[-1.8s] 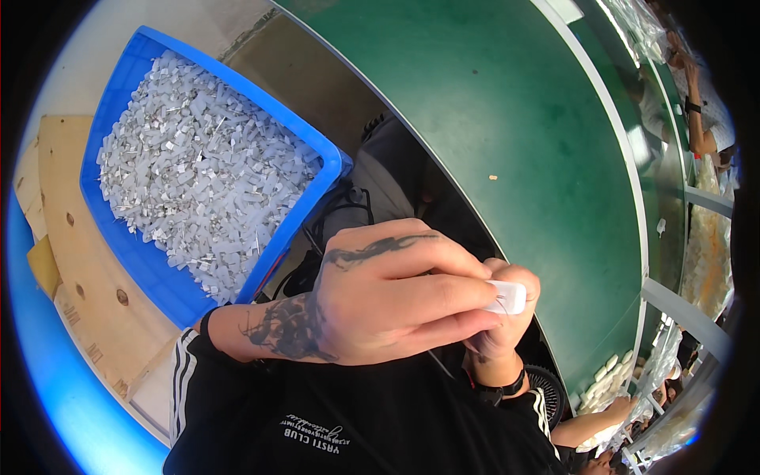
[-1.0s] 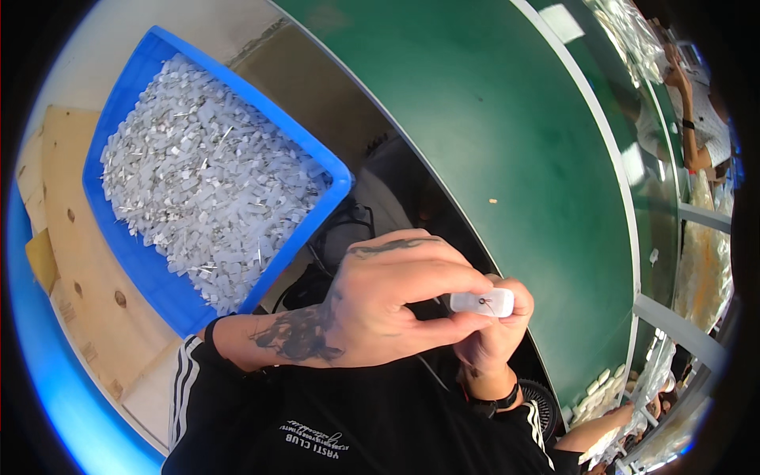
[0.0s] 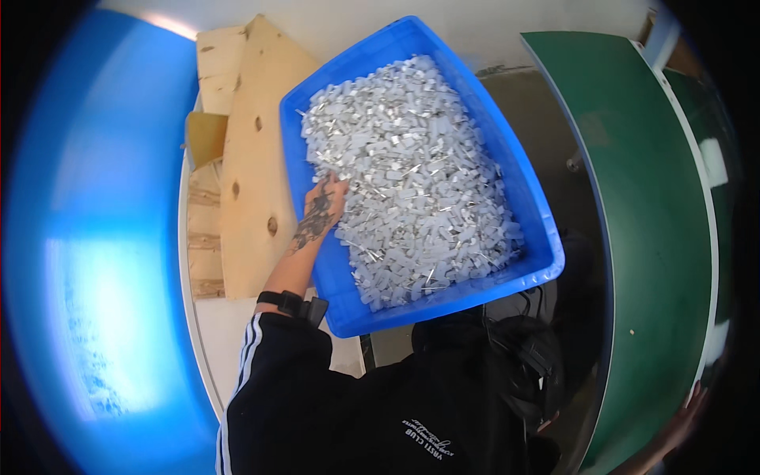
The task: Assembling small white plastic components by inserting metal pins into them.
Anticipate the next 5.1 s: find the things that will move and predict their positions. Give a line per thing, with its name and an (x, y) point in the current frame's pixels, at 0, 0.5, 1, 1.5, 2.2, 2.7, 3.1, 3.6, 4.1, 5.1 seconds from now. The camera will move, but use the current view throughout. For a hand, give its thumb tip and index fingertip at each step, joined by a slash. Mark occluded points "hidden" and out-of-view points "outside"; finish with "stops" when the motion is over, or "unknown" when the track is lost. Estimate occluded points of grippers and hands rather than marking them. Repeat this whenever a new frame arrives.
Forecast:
white plastic component with metal pin: hidden (542, 315) (654, 386) (672, 382) (670, 366) (587, 382) (685, 375) hidden hidden hidden
white plastic component with metal pin: hidden hidden hidden hidden hidden hidden hidden hidden (592, 370) (604, 398)
left hand: (336, 196)/(341, 192) (498, 307)/(495, 297) (560, 389)/(584, 369) (586, 402)/(612, 374) (591, 407)/(617, 386) (595, 382)/(608, 362) (384, 195)/(383, 188) (334, 188)/(333, 180) (578, 373)/(589, 366) (597, 406)/(611, 389)

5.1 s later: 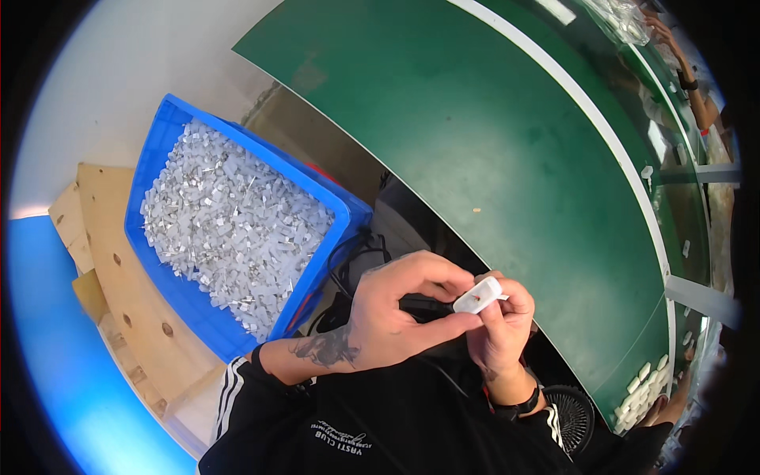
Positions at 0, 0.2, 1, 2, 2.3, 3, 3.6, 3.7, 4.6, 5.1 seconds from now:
white plastic component with metal pin: (477, 297) (485, 301) (496, 314) (562, 217) (644, 111) hidden hidden hidden hidden hidden
white plastic component with metal pin: hidden hidden hidden hidden hidden hidden hidden hidden (436, 267) (483, 284)
left hand: (466, 313)/(464, 287) (470, 314)/(475, 290) (468, 334)/(479, 309) (369, 418)/(343, 357) outside/(92, 446) (209, 276)/(200, 272) (203, 266)/(200, 265) (212, 264)/(208, 260) (409, 288)/(400, 250) (429, 308)/(431, 286)
right hand: (484, 302)/(480, 288) (478, 309)/(478, 297) (476, 321)/(484, 314) (573, 214)/(568, 215) (660, 130)/(654, 122) unknown

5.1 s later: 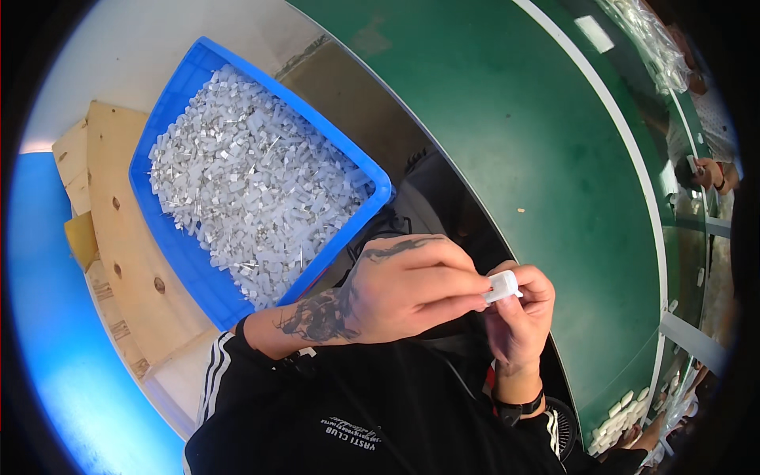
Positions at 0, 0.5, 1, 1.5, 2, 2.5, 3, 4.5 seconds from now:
white plastic component with metal pin: (500, 286) (507, 305) (521, 311) (534, 316) (561, 286) (618, 206) (651, 130) (651, 130)
left hand: (474, 302)/(485, 279) (493, 330)/(499, 287) (496, 316)/(516, 286) (500, 320)/(523, 296) (497, 311)/(509, 280) (208, 232)/(195, 228) (204, 219)/(195, 219) (502, 333)/(522, 320)
right hand: (502, 295)/(504, 285) (502, 310)/(508, 294) (504, 314)/(508, 301) (507, 315)/(510, 303) (518, 296)/(519, 281) (648, 196)/(638, 185) (662, 190)/(654, 175) (512, 329)/(519, 319)

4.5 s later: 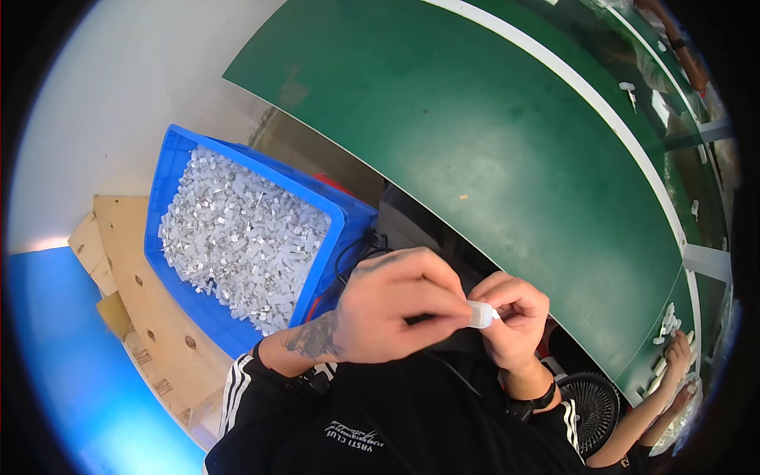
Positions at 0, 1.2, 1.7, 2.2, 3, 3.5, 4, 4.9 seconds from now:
white plastic component with metal pin: (480, 315) (489, 309) (600, 236) hidden hidden hidden hidden hidden
white plastic component with metal pin: hidden hidden hidden hidden (296, 275) (415, 285) (431, 286) (447, 280)
left hand: (455, 322)/(466, 306) (480, 323)/(487, 290) (358, 270)/(355, 240) (201, 266)/(192, 266) (289, 285)/(287, 250) (392, 313)/(380, 259) (414, 312)/(404, 280) (436, 322)/(425, 280)
right hand: (475, 316)/(478, 304) (493, 314)/(494, 306) (602, 237)/(592, 207) unknown

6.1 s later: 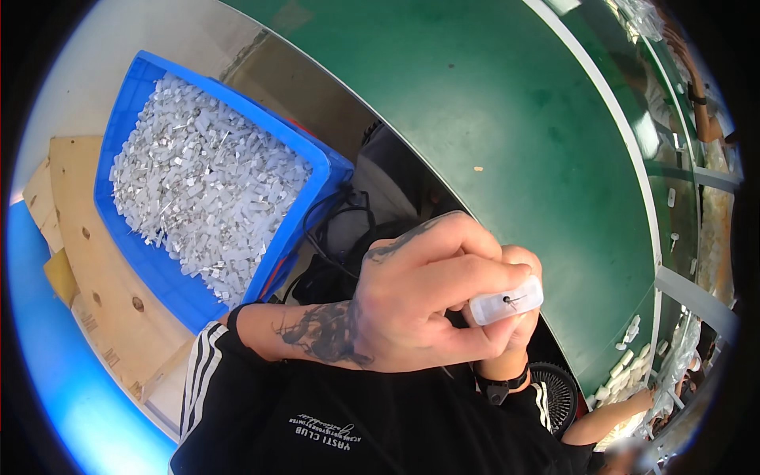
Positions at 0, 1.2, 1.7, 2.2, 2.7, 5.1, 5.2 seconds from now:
white plastic component with metal pin: (507, 300) (525, 260) (522, 285) (512, 290) (524, 310) hidden hidden
left hand: (504, 305)/(524, 273) (513, 328)/(532, 205) (497, 288)/(520, 260) (501, 314)/(532, 262) (514, 318)/(542, 287) (347, 289)/(360, 276) (357, 294)/(374, 280)
right hand: (501, 298)/(491, 280) (522, 263)/(511, 253) (510, 280)/(511, 264) (504, 288)/(508, 270) (515, 310)/(516, 300) (382, 272)/(377, 270) (390, 270)/(385, 270)

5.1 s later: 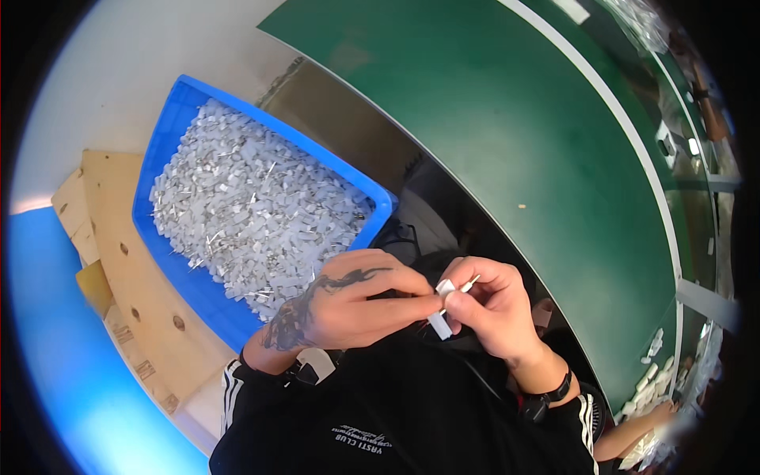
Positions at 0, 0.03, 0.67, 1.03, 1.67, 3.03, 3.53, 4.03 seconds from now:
white plastic component with metal pin: (443, 309) (449, 309) (492, 289) (513, 297) (546, 307) hidden hidden hidden
white plastic component with metal pin: hidden hidden hidden hidden hidden hidden (370, 303) (461, 287)
left hand: (416, 313)/(434, 301) (425, 317)/(445, 304) (462, 312)/(476, 299) (507, 321)/(507, 273) (524, 317)/(538, 294) (210, 257)/(201, 246) (354, 315)/(362, 273) (441, 304)/(443, 268)
right hand: (449, 298)/(444, 296) (456, 296)/(451, 296) (515, 283)/(500, 280) (532, 297)/(518, 288) (524, 312)/(523, 303) unknown

